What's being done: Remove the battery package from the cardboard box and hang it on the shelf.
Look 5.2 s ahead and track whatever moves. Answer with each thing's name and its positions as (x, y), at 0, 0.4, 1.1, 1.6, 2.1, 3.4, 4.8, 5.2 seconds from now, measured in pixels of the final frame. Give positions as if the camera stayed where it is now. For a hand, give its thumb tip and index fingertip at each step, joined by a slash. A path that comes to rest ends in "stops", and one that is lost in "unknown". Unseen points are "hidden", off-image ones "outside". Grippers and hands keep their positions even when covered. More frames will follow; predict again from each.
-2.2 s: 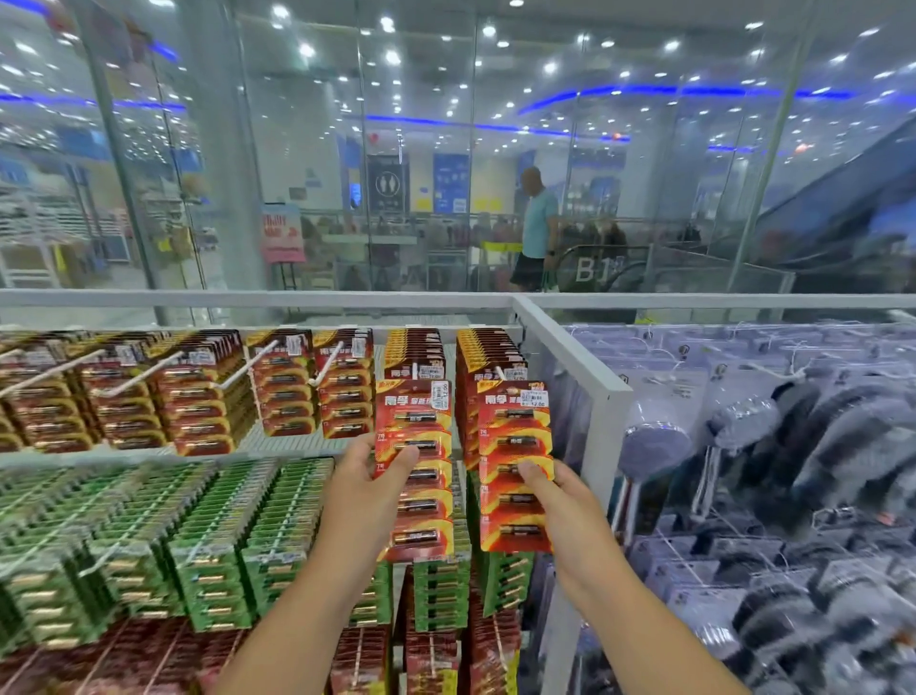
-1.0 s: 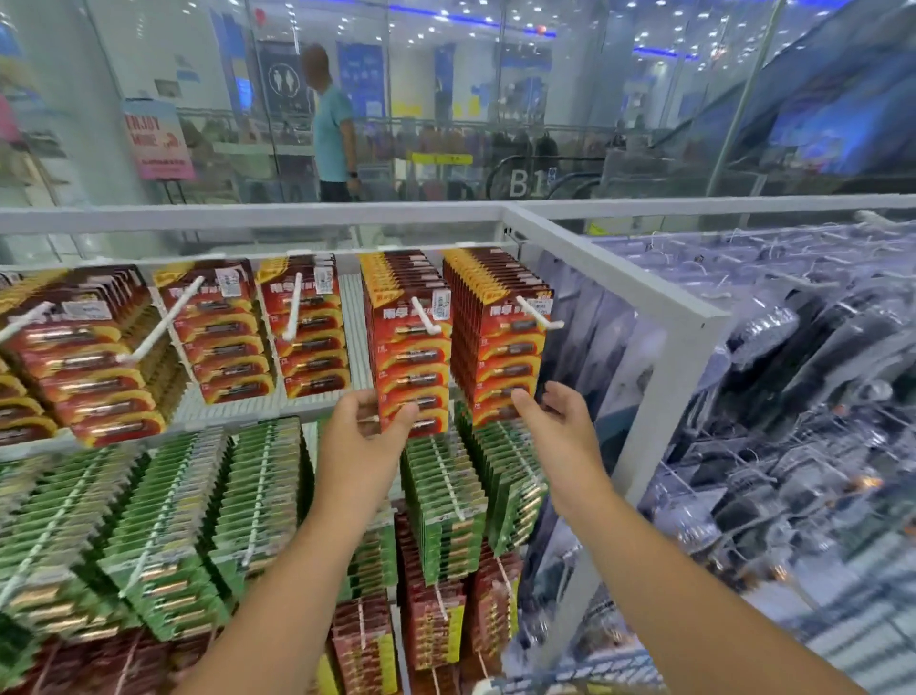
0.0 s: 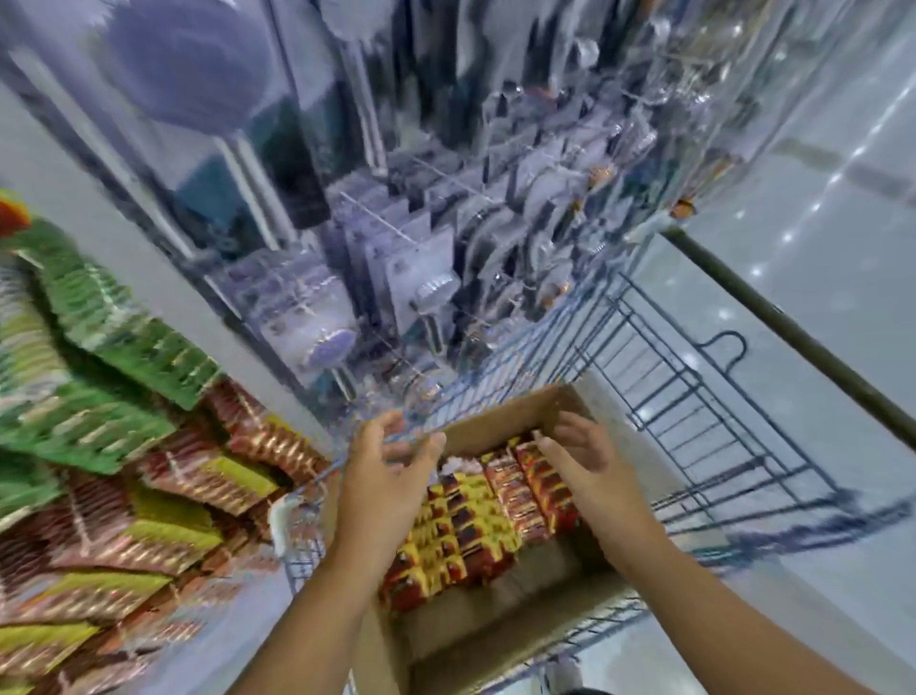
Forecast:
red and yellow battery pack: (512, 494) (512, 494) (517, 485) (518, 486) (511, 468) outside outside outside
red and yellow battery pack: (548, 483) (548, 483) (547, 472) (548, 471) (552, 468) outside outside outside
left hand: (437, 430)/(407, 411) (531, 470)/(500, 463) (526, 468)/(491, 461) (516, 476)/(491, 466) (502, 455)/(495, 461) outside outside outside
right hand: (542, 438)/(554, 412) (564, 470)/(575, 462) (561, 489)/(560, 505) (562, 479)/(563, 499) (561, 490)/(566, 485) outside outside outside

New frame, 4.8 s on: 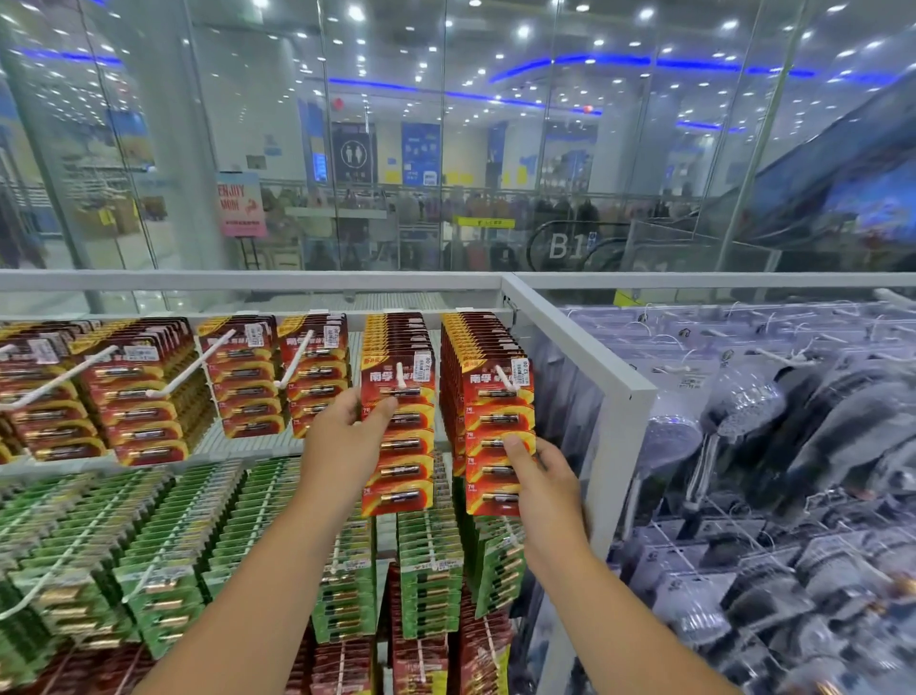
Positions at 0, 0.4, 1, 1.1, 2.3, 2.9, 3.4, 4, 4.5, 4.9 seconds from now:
red and yellow battery pack: (398, 437) (398, 422) (402, 412) (402, 412) (402, 412) (402, 412) (402, 412) (402, 412) (402, 412) hidden
red and yellow battery pack: (499, 437) (494, 424) (481, 411) stops
red and yellow battery pack: hidden hidden hidden hidden outside outside outside outside (535, 558) (423, 496)
red and yellow battery pack: hidden hidden hidden hidden outside outside outside outside (735, 585) (587, 492)
left hand: (388, 393)/(393, 393) (384, 405)/(373, 408) (497, 641)/(481, 616) (548, 685)/(531, 661) outside outside outside outside (575, 660)/(526, 590) (461, 589)/(417, 532)
right hand: (513, 434)/(508, 435) (506, 429)/(506, 433) (611, 687)/(611, 661) outside outside outside outside outside (749, 678)/(727, 621) (593, 582)/(592, 525)

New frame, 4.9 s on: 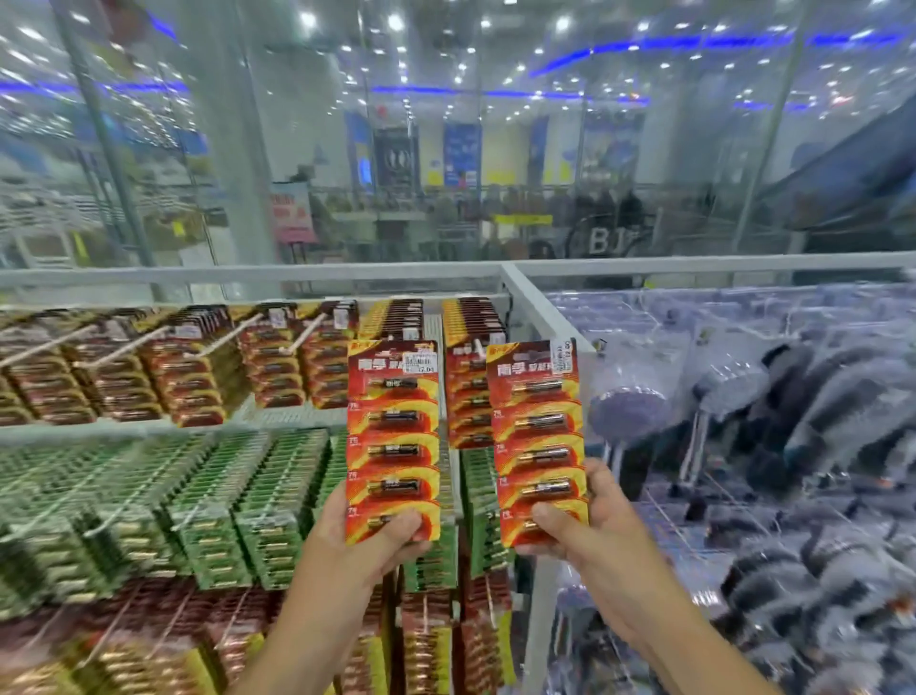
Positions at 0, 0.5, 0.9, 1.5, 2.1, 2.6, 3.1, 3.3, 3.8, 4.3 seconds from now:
red and yellow battery pack: (394, 441) (394, 442) (387, 432) (387, 424) (391, 398) stops
red and yellow battery pack: (538, 444) (504, 439) (493, 433) (486, 433) (478, 400) stops
left hand: (417, 513)/(390, 472) (416, 501)/(390, 466) (407, 488)/(384, 453) (406, 474)/(385, 445) (408, 443)/(396, 426) (420, 528)/(407, 494) outside outside outside outside
right hand: (530, 515)/(543, 474) (492, 494)/(510, 464) (483, 479)/(498, 458) (478, 475)/(492, 456) (473, 422)/(480, 427) (481, 527)/(504, 500) outside outside outside outside

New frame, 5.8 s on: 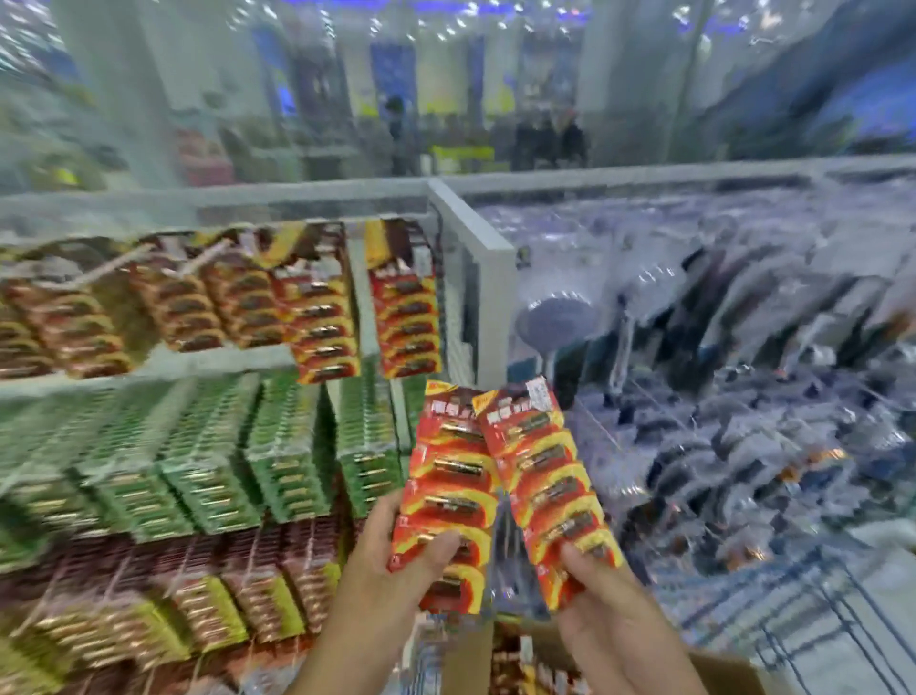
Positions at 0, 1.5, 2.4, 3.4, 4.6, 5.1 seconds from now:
red and yellow battery pack: (449, 497) (311, 342) (319, 319) stops
red and yellow battery pack: (547, 490) (420, 335) (407, 317) stops
left hand: (452, 534)/(428, 491) (323, 365)/(311, 351) (334, 405)/(315, 397) outside/(632, 687) outside outside
right hand: (555, 560)/(534, 500) (409, 371)/(415, 366) (408, 415)/(433, 416) outside outside outside

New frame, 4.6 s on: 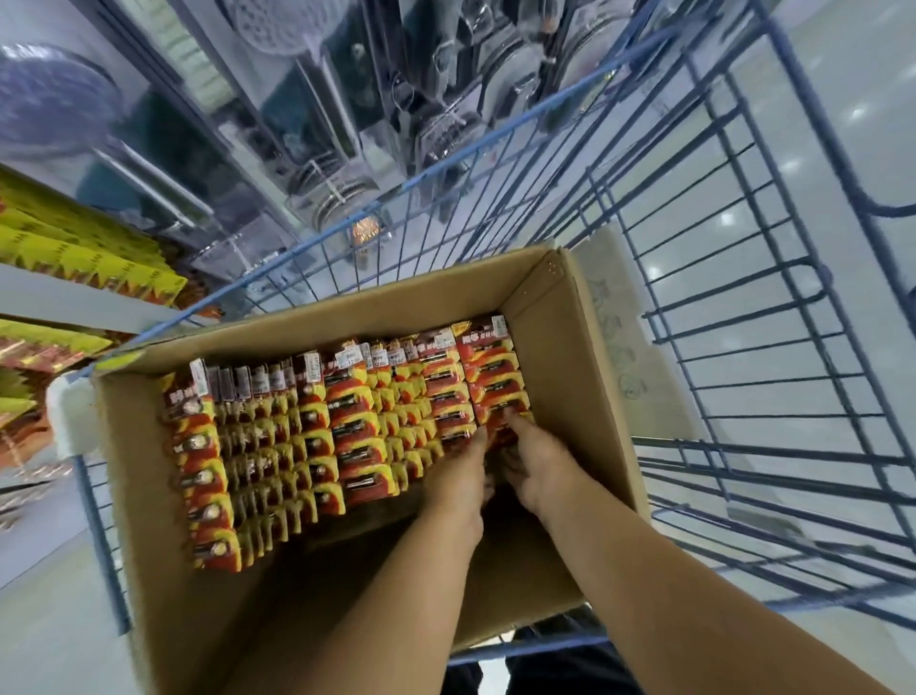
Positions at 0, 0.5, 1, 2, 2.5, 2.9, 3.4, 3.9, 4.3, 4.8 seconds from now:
red and yellow battery pack: (494, 378) (492, 378) (500, 381) (290, 419) hidden hidden hidden hidden hidden hidden
left hand: (487, 430)/(476, 443) (464, 423)/(473, 433) (472, 423)/(466, 432) unknown
right hand: (499, 412)/(498, 430) (509, 403)/(501, 417) (500, 404)/(503, 402) unknown

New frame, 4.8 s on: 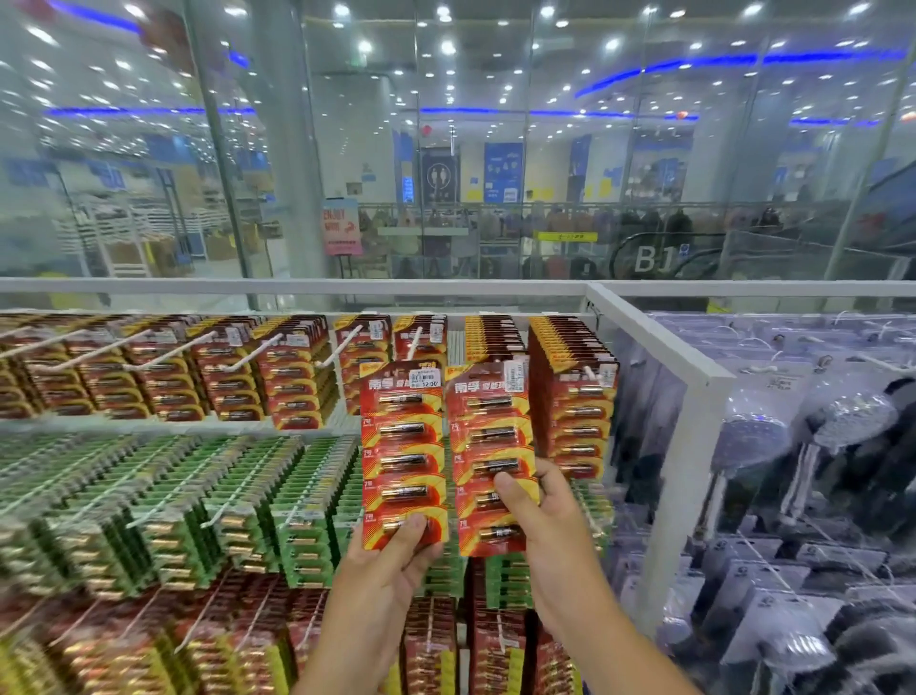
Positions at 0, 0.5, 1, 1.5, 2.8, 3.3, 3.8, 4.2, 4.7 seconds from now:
red and yellow battery pack: (404, 456) (292, 428) (325, 410) (350, 367) (418, 433) hidden hidden hidden hidden
red and yellow battery pack: (492, 457) (376, 430) (388, 409) (402, 368) (467, 428) hidden hidden hidden hidden
left hand: (420, 521)/(403, 492) (330, 493)/(324, 476) (351, 456)/(345, 452) (372, 410)/(372, 414) outside outside outside outside outside
right hand: (490, 474)/(495, 459) (402, 445)/(410, 439) (413, 419)/(412, 426) (418, 386)/(418, 392) outside outside outside outside outside

